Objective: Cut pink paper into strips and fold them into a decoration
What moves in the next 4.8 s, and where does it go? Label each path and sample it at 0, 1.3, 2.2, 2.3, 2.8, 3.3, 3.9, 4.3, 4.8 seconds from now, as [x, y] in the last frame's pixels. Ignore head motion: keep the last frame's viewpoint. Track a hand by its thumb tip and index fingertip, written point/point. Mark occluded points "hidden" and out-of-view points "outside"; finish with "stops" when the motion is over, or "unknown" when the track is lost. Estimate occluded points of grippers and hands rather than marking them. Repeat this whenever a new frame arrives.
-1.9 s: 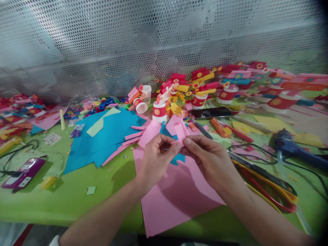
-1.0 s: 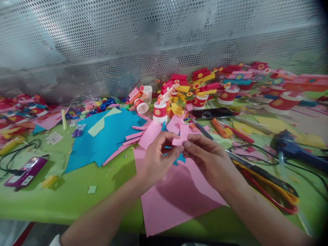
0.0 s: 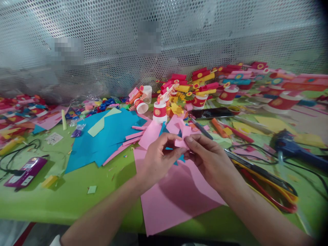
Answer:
small pink paper strip: [183, 141] [173, 143] [174, 141] [174, 141] [181, 139] [181, 143] [182, 147] [183, 148] [180, 140]
left hand: [187, 147]/[180, 141] [182, 141]/[176, 149] [178, 140]/[179, 144] [177, 139]/[178, 145] [178, 141]/[176, 145] [178, 139]/[178, 144] [178, 138]/[178, 144] [182, 139]/[181, 145] [182, 141]/[181, 141]
right hand: [186, 138]/[187, 143] [180, 145]/[179, 141] [180, 144]/[181, 143] [179, 145]/[180, 143] [182, 146]/[184, 142] [182, 146]/[183, 138] [185, 146]/[181, 143] [184, 145]/[184, 143] [181, 144]/[183, 136]

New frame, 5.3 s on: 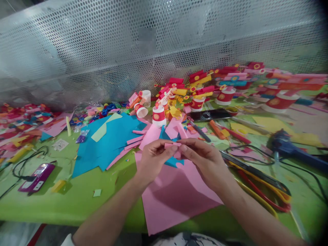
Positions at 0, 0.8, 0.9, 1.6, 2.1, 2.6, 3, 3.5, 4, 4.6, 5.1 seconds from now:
small pink paper strip: [173, 146] [174, 147] [174, 147] [172, 143] [176, 154] [176, 147] [179, 145] [180, 146] [181, 145] [180, 146] [178, 142]
left hand: [178, 145]/[178, 146] [178, 148]/[179, 148] [177, 148]/[179, 149] [174, 145]/[174, 144] [177, 151]/[176, 150] [171, 142]/[171, 142] [175, 144]/[174, 145] [177, 148]/[179, 146] [177, 147]/[178, 143] [179, 147]/[178, 145] [176, 145]/[175, 144]
right hand: [182, 147]/[178, 144] [180, 147]/[179, 149] [180, 147]/[179, 150] [176, 148]/[176, 144] [175, 154]/[175, 156] [174, 150]/[175, 146] [178, 148]/[179, 145] [179, 148]/[178, 145] [180, 147]/[180, 146] [180, 148]/[180, 150] [177, 150]/[180, 148]

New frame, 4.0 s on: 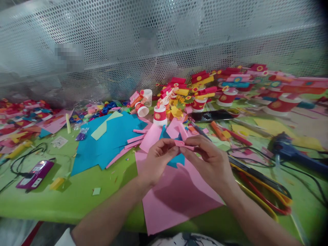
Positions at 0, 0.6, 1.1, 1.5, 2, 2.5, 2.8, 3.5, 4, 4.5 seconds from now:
small pink paper strip: [182, 145] [182, 146] [180, 142] [180, 143] [181, 145] [181, 145] [178, 144] [174, 146] [173, 148] [173, 143]
left hand: [179, 147]/[179, 144] [181, 148]/[179, 146] [177, 145]/[176, 144] [179, 147]/[176, 142] [180, 148]/[178, 146] [179, 147]/[177, 146] [178, 148]/[175, 147] [176, 143]/[174, 149] [173, 142]/[176, 148] [178, 145]/[179, 145]
right hand: [182, 148]/[182, 146] [181, 149]/[182, 150] [178, 150]/[182, 148] [180, 147]/[182, 151] [180, 150]/[180, 143] [180, 149]/[180, 145] [179, 148]/[180, 146] [179, 149]/[175, 146] [181, 151]/[170, 147] [184, 149]/[178, 138]

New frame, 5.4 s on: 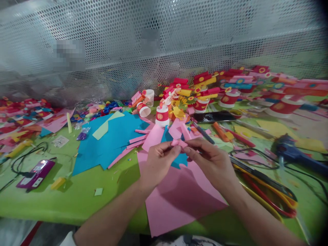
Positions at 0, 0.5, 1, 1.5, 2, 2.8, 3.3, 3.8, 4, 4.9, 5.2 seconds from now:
left hand: [183, 145]/[186, 144] [181, 144]/[187, 146] [184, 144]/[185, 151] [183, 145]/[185, 152] [181, 145]/[186, 147] [183, 149]/[186, 148] [185, 149]/[182, 147] [181, 147]/[181, 146] [179, 146]/[180, 147] [178, 146]/[172, 136] [181, 148]/[176, 138]

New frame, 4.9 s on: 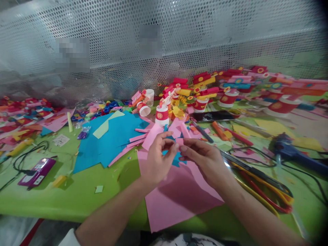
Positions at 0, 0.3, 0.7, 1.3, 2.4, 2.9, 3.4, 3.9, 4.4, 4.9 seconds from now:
left hand: [178, 144]/[172, 134] [180, 146]/[175, 136] [179, 142]/[173, 135] [183, 146]/[181, 141] [180, 145]/[181, 143] [180, 146]/[182, 145] [182, 145]/[176, 143] [181, 146]/[173, 142] [179, 145]/[173, 141] [185, 147]/[177, 138]

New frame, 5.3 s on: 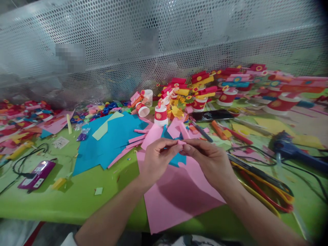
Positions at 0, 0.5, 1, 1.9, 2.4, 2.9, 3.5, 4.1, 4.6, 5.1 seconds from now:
small pink paper strip: [181, 143] [181, 146] [178, 142] [180, 142] [182, 144] [180, 146] [181, 146] [187, 153] [185, 154] [184, 155]
left hand: [182, 146]/[181, 144] [181, 146]/[181, 148] [177, 140]/[176, 139] [180, 144]/[180, 140] [183, 148]/[182, 143] [181, 147]/[181, 145] [182, 149]/[182, 145] [188, 157]/[187, 153] [188, 159]/[187, 154] [182, 159]/[183, 156]
right hand: [183, 146]/[180, 142] [181, 148]/[179, 147] [179, 147]/[179, 142] [181, 147]/[180, 143] [184, 146]/[183, 147] [183, 147]/[183, 150] [185, 150]/[181, 149] [190, 157]/[192, 159] [191, 156]/[191, 162] [188, 157]/[188, 165]

